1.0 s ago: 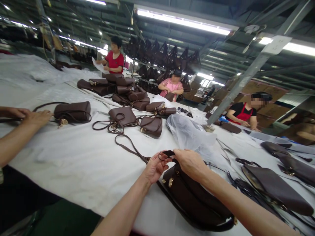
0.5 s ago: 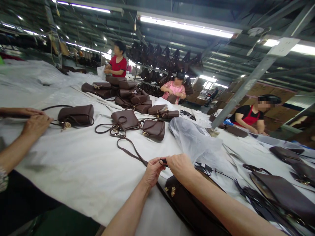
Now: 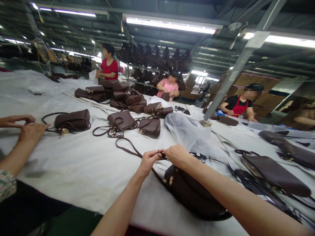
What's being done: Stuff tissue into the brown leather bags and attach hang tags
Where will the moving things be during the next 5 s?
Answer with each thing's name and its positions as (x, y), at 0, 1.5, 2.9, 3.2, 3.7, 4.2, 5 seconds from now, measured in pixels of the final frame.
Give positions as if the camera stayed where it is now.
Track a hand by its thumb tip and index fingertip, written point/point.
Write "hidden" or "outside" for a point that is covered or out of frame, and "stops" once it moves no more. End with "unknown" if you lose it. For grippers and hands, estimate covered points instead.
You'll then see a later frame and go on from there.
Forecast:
small brown leather bag with long strap: (192, 190) (195, 177) (206, 195) (202, 190) (210, 194) (207, 193) (200, 184)
black hang tag with white label: (161, 154) (154, 188) (160, 198) (158, 195) (166, 202) (161, 198) (158, 192)
left hand: (162, 153)/(164, 150) (143, 178)/(146, 179) (155, 53)/(149, 63) (260, 38)/(262, 46) outside (192, 132)/(198, 149) (181, 155)/(181, 158)
right hand: (167, 155)/(167, 158) (192, 211)/(180, 200) outside/(303, 178) (287, 171)/(282, 171) (235, 131)/(217, 118) (227, 105)/(219, 116) (220, 92)/(215, 107)

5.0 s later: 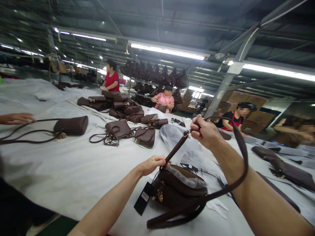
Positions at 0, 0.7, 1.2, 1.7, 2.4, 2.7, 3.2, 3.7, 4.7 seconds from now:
small brown leather bag with long strap: (181, 190) (179, 193) (176, 195) (171, 185) (172, 186) (171, 188) (172, 185) (169, 186) (173, 182)
black hang tag with white label: (144, 199) (143, 199) (143, 204) (139, 183) (140, 183) (140, 188) (140, 183) (138, 189) (141, 183)
left hand: (167, 163)/(168, 167) (173, 131)/(171, 138) (173, 128)/(175, 136) (169, 130)/(170, 138) (174, 150)/(172, 148) (175, 141)/(174, 145) (155, 127)/(152, 132) (184, 144)/(180, 147) (173, 161)/(170, 160)
right hand: (196, 111)/(195, 122) (261, 210)/(249, 206) (181, 154)/(179, 142) (191, 162)/(192, 168) (203, 153)/(198, 149) (191, 155)/(185, 151) (196, 171)/(192, 173) (181, 146)/(186, 152) (185, 156)/(180, 150)

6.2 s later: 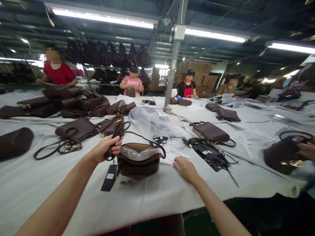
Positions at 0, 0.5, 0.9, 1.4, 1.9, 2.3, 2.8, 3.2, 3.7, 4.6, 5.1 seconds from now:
small brown leather bag with long strap: (139, 161) (139, 160) (138, 160) (135, 162) (134, 163) (135, 161) (134, 161) (130, 167) (123, 170) (125, 169) (127, 167)
black hang tag with white label: (109, 178) (110, 177) (108, 176) (102, 181) (100, 182) (103, 179) (102, 179) (97, 185) (94, 186) (97, 190) (94, 193)
white paper strip: hidden hidden hidden (181, 150) (177, 183) (184, 173) (184, 170) (153, 165) (132, 154) (127, 140) (128, 135)
left hand: (122, 137)/(122, 139) (121, 138)/(122, 140) (121, 138)/(121, 139) (119, 138)/(120, 139) (119, 139)/(118, 141) (120, 139)/(120, 140) (120, 138)/(119, 140) (123, 137)/(121, 138) (124, 140)/(127, 137) (124, 129)/(126, 136) (128, 132)/(130, 139)
right hand: (174, 163)/(174, 163) (171, 160)/(171, 162) (167, 155)/(169, 154) (183, 141)/(186, 143) (177, 163)/(175, 168) (179, 162)/(180, 164) (176, 159)/(178, 161) (151, 161)/(153, 160) (123, 137)/(128, 135) (120, 136)/(127, 138) (128, 136)/(131, 138)

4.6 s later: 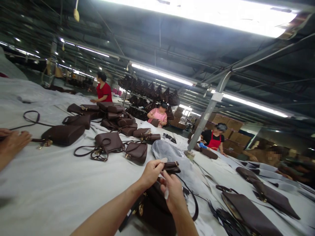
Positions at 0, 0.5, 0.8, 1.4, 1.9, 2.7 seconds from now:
small brown leather bag with long strap: (157, 211) (162, 210) (161, 210) (162, 210) (163, 210) (163, 206)
black hang tag with white label: (125, 220) (126, 222) (125, 222) (125, 223) (125, 224) (127, 212)
white paper strip: (164, 177) (169, 173) (169, 173) (171, 176) (171, 174) (169, 157)
left hand: (164, 163)/(163, 172) (168, 169)/(167, 177) (166, 170)/(170, 177) (166, 178)/(172, 174) (165, 175)/(167, 175) (174, 167)/(170, 174)
right hand: (161, 170)/(163, 174) (173, 176)/(172, 178) (170, 172)/(172, 171) (169, 174)/(173, 171) (168, 170)/(168, 172) (169, 152)/(169, 155)

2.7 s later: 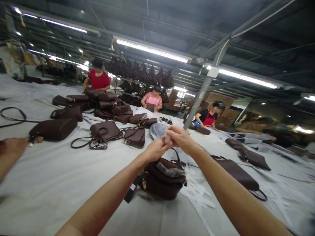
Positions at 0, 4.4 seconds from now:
black hang tag with white label: (132, 189) (139, 183)
left hand: (172, 146)/(169, 152) (165, 182)/(163, 172)
right hand: (166, 133)/(166, 136) (180, 163)/(170, 162)

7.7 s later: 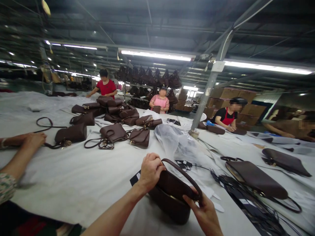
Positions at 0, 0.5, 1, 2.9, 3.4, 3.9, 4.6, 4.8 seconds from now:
small brown leather bag with long strap: (171, 195) (175, 193) (174, 192) hidden (159, 188) (168, 182) stops
black hang tag with white label: (136, 178) (137, 181) (138, 183) hidden hidden hidden (142, 222) (143, 222)
left hand: (163, 166)/(163, 170) (168, 177)/(170, 170) (169, 182)/(173, 176) unknown
right hand: (186, 196)/(187, 188) (190, 186)/(194, 178) (183, 175)/(181, 176) unknown

